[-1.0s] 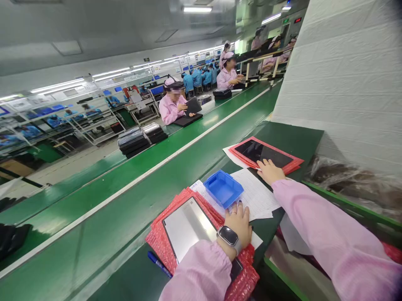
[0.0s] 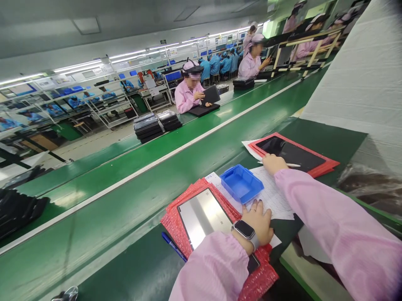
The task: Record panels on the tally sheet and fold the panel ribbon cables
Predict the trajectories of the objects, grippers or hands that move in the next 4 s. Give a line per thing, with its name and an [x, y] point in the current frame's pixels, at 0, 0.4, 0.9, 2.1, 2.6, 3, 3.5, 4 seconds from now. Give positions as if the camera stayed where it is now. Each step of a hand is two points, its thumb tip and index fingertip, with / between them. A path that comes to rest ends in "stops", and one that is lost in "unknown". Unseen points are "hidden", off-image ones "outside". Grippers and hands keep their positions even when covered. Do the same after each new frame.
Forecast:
white pen: [286, 164] [271, 155] [314, 181] [334, 188] [316, 252] [316, 257] [321, 261] [320, 264]
tally sheet with a torn corner: [252, 150] [257, 152] [268, 163] [283, 157] [250, 200] [229, 218] [220, 231] [214, 241]
left hand: [276, 230]/[271, 211] [276, 229]/[271, 211] [276, 230]/[271, 212] [280, 223]/[276, 216] [226, 194]/[236, 193] [213, 195]/[220, 206] [204, 196]/[215, 195] [201, 200]/[213, 197]
right hand: [262, 164]/[264, 162] [268, 157]/[269, 158] [294, 169]/[293, 170] [311, 170]/[313, 171] [298, 226]/[298, 228] [296, 231]/[291, 231] [296, 237]/[294, 233] [292, 242]/[288, 233]

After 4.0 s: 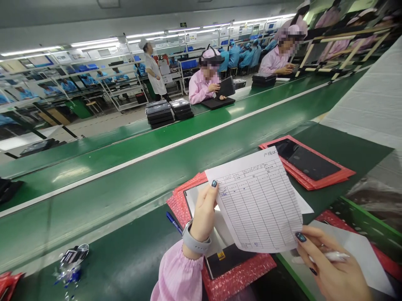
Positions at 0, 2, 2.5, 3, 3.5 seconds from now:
white pen: [322, 258] [312, 184] [329, 187] [356, 192] [364, 165]
tally sheet with a torn corner: [256, 201] [293, 170] [290, 158] stops
white tally sheet: [304, 205] [304, 205] [293, 192] [308, 174] [306, 182]
blue plastic tray: [249, 179] [249, 179] [249, 179] [256, 172] [275, 172]
left hand: [215, 183]/[226, 183] [175, 234]/[177, 233] [181, 231]/[182, 230] stops
right hand: [297, 235]/[292, 228] [302, 182]/[303, 187] [293, 201]/[305, 206] [328, 181]/[336, 186] [346, 160]/[352, 159]

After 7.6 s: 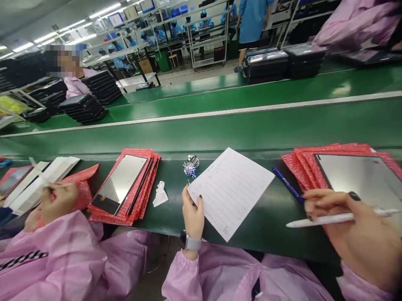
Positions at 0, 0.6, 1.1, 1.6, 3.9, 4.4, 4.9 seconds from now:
white pen: [339, 218] [374, 253] [369, 260] [323, 230] [293, 170] [262, 170] [232, 170]
white tally sheet: [231, 191] [238, 198] [236, 200] [235, 201] [243, 178] [242, 172] [242, 169]
left hand: [199, 197]/[188, 186] [215, 220]/[216, 204] [217, 218]/[212, 206] [216, 219]/[211, 206] [226, 200]/[224, 186] [231, 202]/[224, 184] [230, 208]/[225, 188]
right hand: [327, 196]/[317, 208] outside/[374, 241] outside/[383, 257] [336, 209]/[296, 215] [287, 173]/[284, 160] unknown

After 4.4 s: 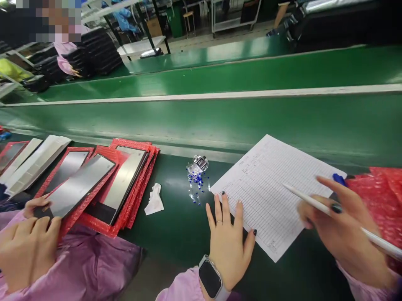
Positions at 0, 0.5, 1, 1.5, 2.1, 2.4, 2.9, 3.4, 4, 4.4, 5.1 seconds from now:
white pen: [311, 195] [260, 189] [265, 199] [248, 203] [254, 196] stops
left hand: [248, 230]/[242, 202] [247, 238]/[242, 209] [246, 248]/[243, 220] [238, 244]/[241, 221] stops

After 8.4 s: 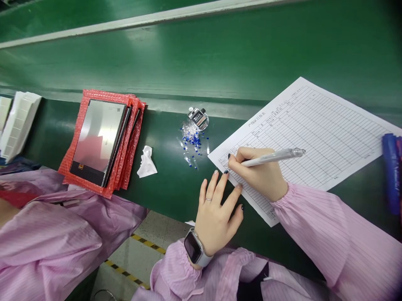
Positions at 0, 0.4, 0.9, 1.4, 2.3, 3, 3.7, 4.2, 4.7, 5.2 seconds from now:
white pen: [267, 159] [266, 160] [267, 159] [296, 159] [266, 166] [268, 167] [271, 167] [269, 166] stops
right hand: [232, 158]/[246, 170] [233, 159]/[247, 171] [233, 158]/[247, 170] [236, 153]/[244, 161] [230, 161]/[244, 173] [235, 161]/[252, 175] stops

